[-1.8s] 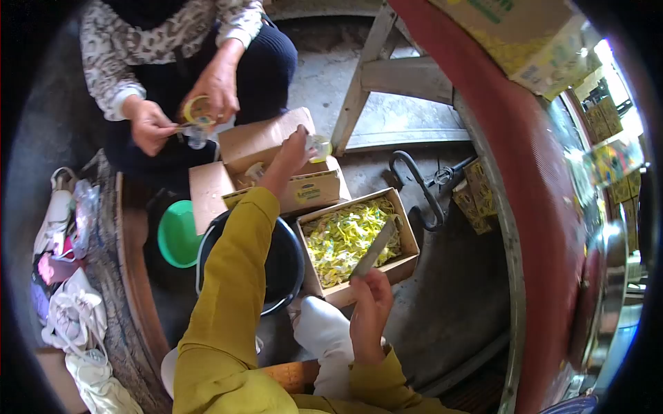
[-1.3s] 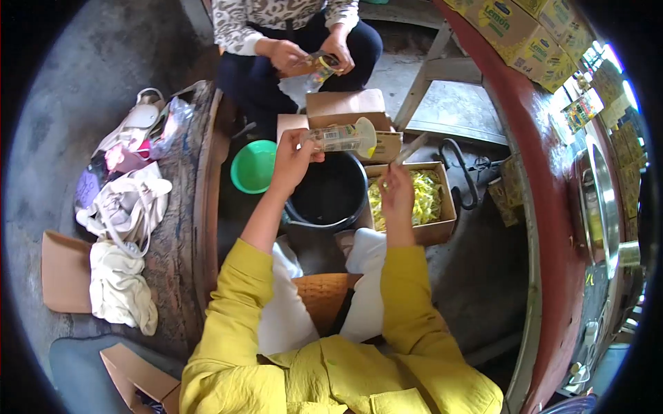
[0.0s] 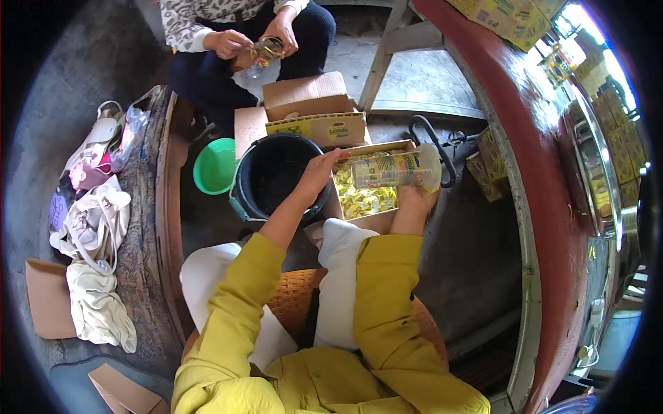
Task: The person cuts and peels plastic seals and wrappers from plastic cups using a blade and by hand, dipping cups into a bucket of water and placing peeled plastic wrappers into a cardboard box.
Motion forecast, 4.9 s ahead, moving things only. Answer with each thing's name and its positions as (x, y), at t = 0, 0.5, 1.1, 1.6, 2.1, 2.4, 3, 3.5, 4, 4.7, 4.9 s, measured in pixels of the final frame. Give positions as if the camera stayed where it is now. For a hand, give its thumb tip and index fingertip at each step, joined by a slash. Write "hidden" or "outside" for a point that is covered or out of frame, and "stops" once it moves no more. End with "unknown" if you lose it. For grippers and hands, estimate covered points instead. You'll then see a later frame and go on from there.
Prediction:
clear plastic cup with yellow lemon seal: (395, 169) (422, 184) (341, 165) (252, 176) (243, 176) stops
flat metal blade: hidden hidden (391, 133) (276, 131) (250, 169) (253, 172) stops
left hand: (341, 150)/(349, 156) (365, 168)/(369, 158) (342, 205)/(338, 145) (268, 194)/(255, 160) (252, 191)/(247, 159) (251, 194)/(247, 162) (256, 195)/(252, 163) stops
right hand: (437, 164)/(428, 150) (457, 186)/(453, 169) (372, 140)/(371, 141) (285, 154)/(289, 149) (276, 173)/(271, 169) (277, 174)/(270, 170) (279, 175)/(269, 168) (280, 177)/(267, 171) (275, 178)/(265, 170) stops

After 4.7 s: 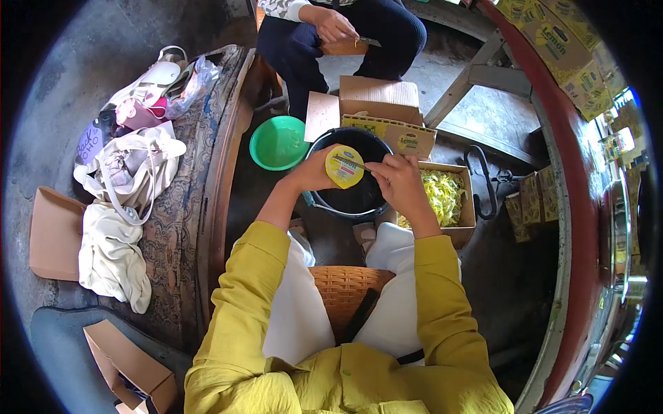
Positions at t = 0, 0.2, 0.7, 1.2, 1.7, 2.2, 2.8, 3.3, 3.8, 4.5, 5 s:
clear plastic cup with yellow lemon seal: (342, 167) (341, 167) (334, 162) (344, 147) (346, 147) (347, 147) (348, 150) (350, 150) (349, 151) (344, 148) (331, 145)
flat metal blade: (359, 167) (355, 165) (366, 166) (388, 139) (365, 138) (360, 143) (357, 146) (359, 145) (361, 151) (352, 153) (361, 156)
left hand: (346, 187)/(350, 154) (344, 188)/(349, 152) (338, 182)/(339, 146) (360, 160)/(341, 129) (358, 161)/(342, 129) (361, 159)/(342, 129) (359, 163)/(343, 132) (361, 163)/(344, 133) (360, 164)/(344, 134) (353, 162)/(339, 132) (342, 156)/(326, 130)
right hand: (377, 174)/(371, 169) (377, 175)/(371, 168) (392, 175)/(384, 170) (400, 157)/(400, 148) (381, 156)/(377, 145) (375, 161)/(371, 147) (371, 165)/(363, 149) (372, 165)/(365, 150) (371, 169)/(364, 154) (371, 173)/(361, 160) (378, 170)/(370, 160)

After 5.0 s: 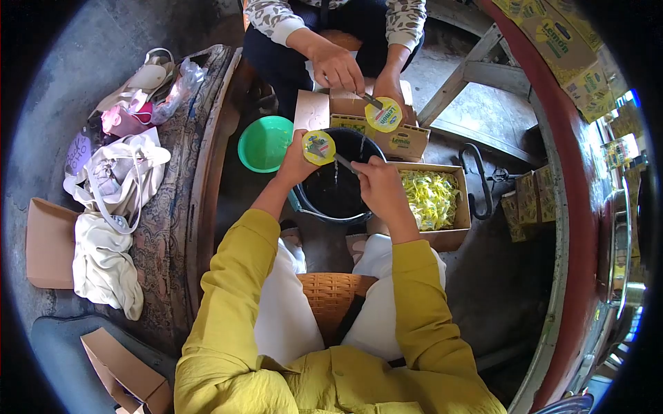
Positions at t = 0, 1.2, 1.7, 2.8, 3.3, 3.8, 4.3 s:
clear plastic cup with yellow lemon seal: (316, 149) (297, 171) (298, 176) (313, 194) stops
flat metal blade: (345, 162) (368, 154) (367, 155) hidden (365, 156) stops
left hand: (327, 161)/(310, 134) (311, 170)/(316, 155) (313, 171)/(314, 160) (322, 195)/(321, 189) (322, 202)/(316, 188) stops
right hand: (364, 178)/(355, 166) (378, 170)/(377, 154) (377, 168)/(377, 152) unknown

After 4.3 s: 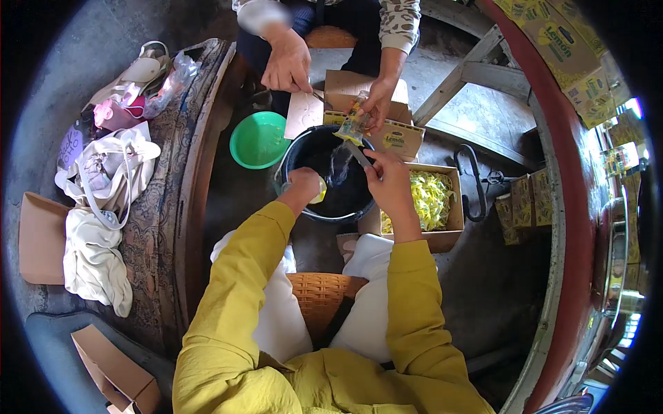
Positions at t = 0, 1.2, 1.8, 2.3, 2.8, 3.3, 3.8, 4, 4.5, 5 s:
clear plastic cup with yellow lemon seal: (306, 187) (310, 169) (312, 163) (312, 166) (316, 166) (321, 172) stops
flat metal blade: (358, 155) (358, 133) (349, 150) (340, 161) (337, 164) (342, 171) (343, 171) (343, 171) (344, 176) (347, 177)
left hand: (314, 197)/(308, 182) (327, 175)/(305, 147) (319, 181)/(310, 145) (318, 187)/(311, 148) (319, 188)/(316, 148) (321, 190)/(317, 153) (322, 189)/(318, 151) (322, 189)/(318, 151) (323, 194)/(320, 158) (323, 196)/(320, 161)
right hand: (368, 169)/(366, 152) (364, 162)/(366, 140) (363, 163)/(362, 154) (361, 168)/(356, 162) (363, 177)/(350, 161) (358, 172)/(357, 148) (356, 172)/(357, 146) (354, 171)/(356, 147) (358, 176)/(362, 148) (360, 179)/(368, 148)

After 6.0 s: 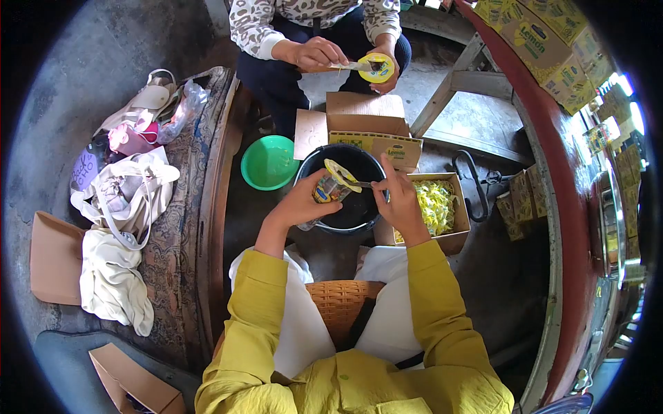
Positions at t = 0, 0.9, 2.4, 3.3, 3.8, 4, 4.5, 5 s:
clear plastic cup with yellow lemon seal: (331, 187) (332, 204) (360, 180) (359, 178) (332, 171) (327, 174) (310, 182) (325, 191)
flat metal blade: (363, 184) (363, 188) (434, 206) (446, 191) (427, 76) (422, 34) (352, 176) (351, 185)
left hand: (340, 206)/(336, 175) (346, 220)/(350, 196) (364, 197)/(357, 167) (364, 195)/(356, 165) (349, 191)/(324, 152) (345, 195)/(317, 154) (324, 198)/(299, 165) (335, 208)/(315, 171)
right hand: (377, 186)/(384, 155) (374, 186)/(378, 155) (437, 218)/(443, 202) (439, 200)/(441, 191) (420, 98)/(425, 91) (420, 61)/(425, 51) (386, 182)/(377, 176) (382, 198)/(373, 184)

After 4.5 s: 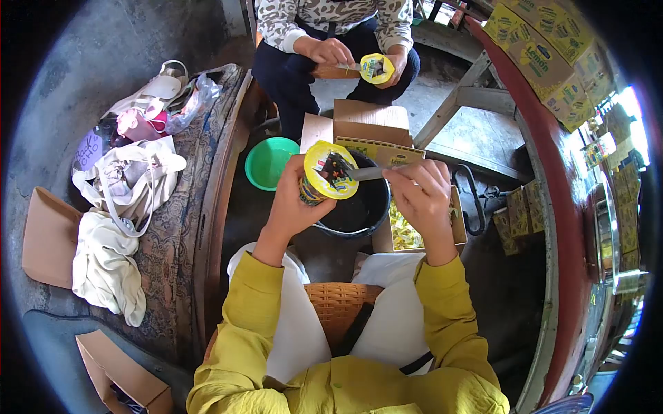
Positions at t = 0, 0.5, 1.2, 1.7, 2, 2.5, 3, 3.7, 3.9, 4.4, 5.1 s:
clear plastic cup with yellow lemon seal: (324, 177) (339, 186) (345, 188) (351, 192) (352, 193) (355, 207) (362, 212) (365, 215) (364, 233) (366, 215) (365, 226)
flat metal blade: (367, 173) (365, 181) (368, 182) (372, 182) (373, 183) (371, 197) (386, 204) (385, 197) (391, 196) (389, 188) (394, 198)
left hand: (336, 194)/(316, 159) (346, 204)/(331, 166) (353, 208)/(337, 169) (358, 212)/(343, 171) (361, 217)/(348, 172) (360, 234)/(361, 183) (370, 240)/(370, 183) (369, 245)/(375, 216) (365, 269)/(385, 240) (357, 237)/(373, 188) (370, 258)/(382, 208)
right hand: (397, 182)/(391, 174) (393, 196)/(386, 181) (394, 198)/(386, 178) (396, 186)/(390, 157) (398, 187)/(391, 158) (398, 196)/(390, 167) (403, 194)/(396, 162) (400, 202)/(393, 171) (397, 202)/(392, 184) (410, 196)/(402, 164) (405, 208)/(398, 182)

